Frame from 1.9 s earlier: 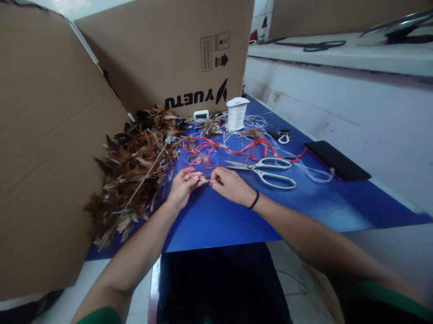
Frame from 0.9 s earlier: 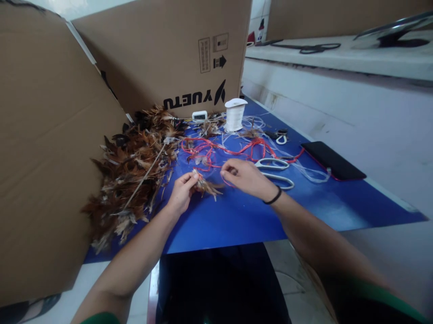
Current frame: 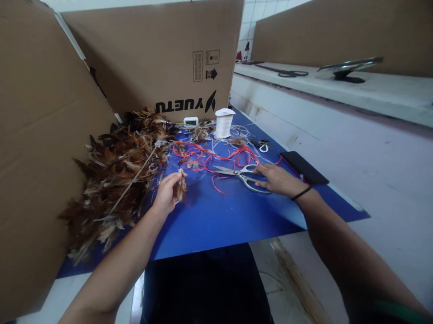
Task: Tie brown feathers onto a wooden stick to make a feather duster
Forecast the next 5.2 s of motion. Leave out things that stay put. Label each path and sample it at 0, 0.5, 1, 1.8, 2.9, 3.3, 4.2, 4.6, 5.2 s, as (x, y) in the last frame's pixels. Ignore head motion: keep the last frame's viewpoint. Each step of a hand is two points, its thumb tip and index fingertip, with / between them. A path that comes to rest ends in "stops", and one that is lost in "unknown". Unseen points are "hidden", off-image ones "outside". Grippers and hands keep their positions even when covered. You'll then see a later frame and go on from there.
large silver scissors: (245, 176) (246, 183) (252, 192) (223, 203) (223, 200) (235, 190) (253, 188) stops
small tied brown feather tuft: (181, 186) (181, 186) (183, 187) (182, 190) (184, 195) (183, 190) (185, 165) (192, 167) (200, 174)
left hand: (182, 175)/(185, 176) (180, 174)/(182, 174) (182, 175)/(186, 175) (185, 178)/(189, 180) (190, 183)/(194, 186) (187, 178)/(190, 178) (181, 175)/(178, 173) (191, 181)/(186, 178) (198, 186)/(193, 184)
right hand: (257, 182)/(254, 175) (260, 190)/(257, 177) (269, 203)/(253, 183) (231, 199)/(212, 206) (222, 197)/(212, 204) (229, 196)/(225, 193) (255, 193)/(251, 182) (202, 191)/(201, 183) (198, 184)/(200, 188)

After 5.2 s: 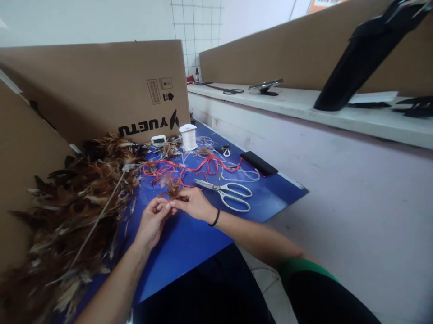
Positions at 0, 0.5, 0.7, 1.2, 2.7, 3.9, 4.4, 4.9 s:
small tied brown feather tuft: (173, 193) (199, 161) (217, 138) (209, 144) (208, 151) stops
left hand: (172, 205)/(167, 204) (182, 210)/(180, 207) (190, 217)/(189, 217) (195, 224)/(199, 224) (196, 229)/(199, 225) (198, 236)/(205, 235) (149, 262)/(152, 254) (116, 277)/(115, 278)
right hand: (171, 203)/(174, 207) (196, 176)/(196, 176) (216, 151)/(219, 149) (216, 150)/(216, 149) (213, 196)/(198, 195) (188, 211)/(182, 212) (177, 214)/(173, 214) (178, 216)/(174, 216)

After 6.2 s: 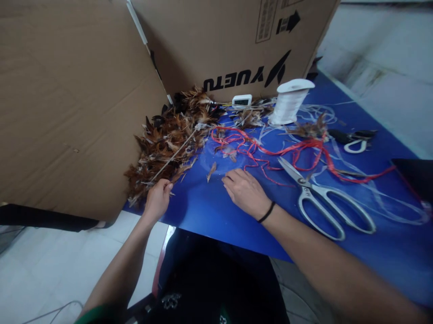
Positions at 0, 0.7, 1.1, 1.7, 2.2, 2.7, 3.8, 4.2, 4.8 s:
bunch of brown feathers: (166, 190) (232, 162) (239, 165) (242, 151) (234, 157) (233, 158) (241, 156) stops
left hand: (171, 185)/(171, 187) (233, 165)/(228, 171) (231, 169)/(228, 177) (224, 167)/(225, 162) (226, 167)/(226, 172) (227, 168)/(225, 174) (231, 174)/(229, 169) (228, 170)/(229, 170) (227, 168)/(229, 170)
right hand: (229, 185)/(225, 185) (232, 165)/(231, 167) (231, 164)/(235, 169) (232, 152)/(236, 158) (225, 159)/(229, 166) (225, 162)/(230, 166) (229, 160)/(232, 165) stops

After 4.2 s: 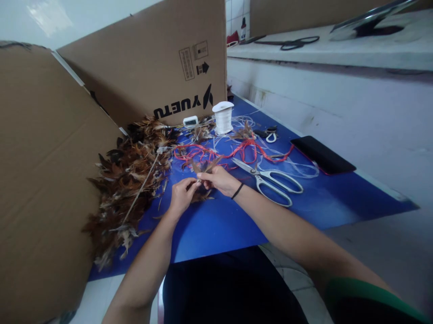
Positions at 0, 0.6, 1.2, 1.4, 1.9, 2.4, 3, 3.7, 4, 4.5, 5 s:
left hand: (199, 183)/(200, 183) (197, 182)/(200, 184) (199, 184)/(199, 182) (198, 184)/(199, 182) (199, 184)/(199, 184) (197, 181)/(196, 185) (194, 180)/(197, 184) (195, 181)/(197, 185) (194, 179)/(197, 184) (196, 181)/(196, 183) (191, 177)/(194, 181)

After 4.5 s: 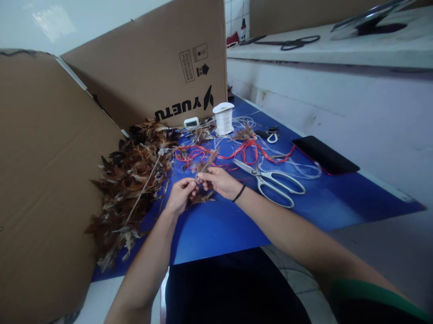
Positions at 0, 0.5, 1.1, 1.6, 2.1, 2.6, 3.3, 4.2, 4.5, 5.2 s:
bunch of brown feathers: (205, 164) (206, 163) (207, 164) (203, 167) (201, 168) (201, 166) (201, 168) (202, 170) stops
left hand: (197, 182)/(197, 184) (192, 178)/(196, 182) (188, 177)/(190, 179) (195, 182)/(197, 183) (196, 184)/(199, 183) (196, 183)/(199, 185) (195, 181)/(198, 183) (198, 184)/(199, 186) stops

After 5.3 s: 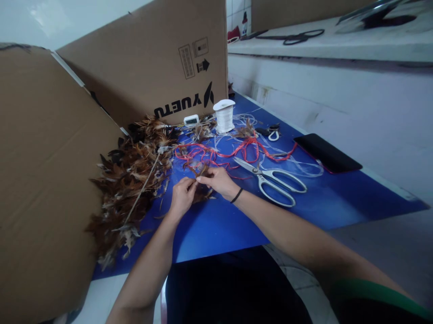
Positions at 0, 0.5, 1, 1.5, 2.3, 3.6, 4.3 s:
bunch of brown feathers: (199, 171) (179, 161) (170, 162) (178, 161) (177, 162) (187, 165) (189, 164)
single brown feather: hidden (201, 195) (196, 199) (194, 180) (195, 180) (200, 190) (195, 170)
left hand: (197, 182)/(199, 186) (182, 174)/(186, 179) (176, 172)/(180, 177) (182, 173)/(184, 179) (182, 174)/(184, 179) (193, 179)/(194, 183) (194, 179)/(196, 183)
right hand: (197, 179)/(200, 179) (200, 178)/(199, 175) (198, 200)/(195, 199) (202, 182)/(200, 183) (199, 183)/(202, 186) (197, 178)/(197, 180) (201, 172)/(200, 174)

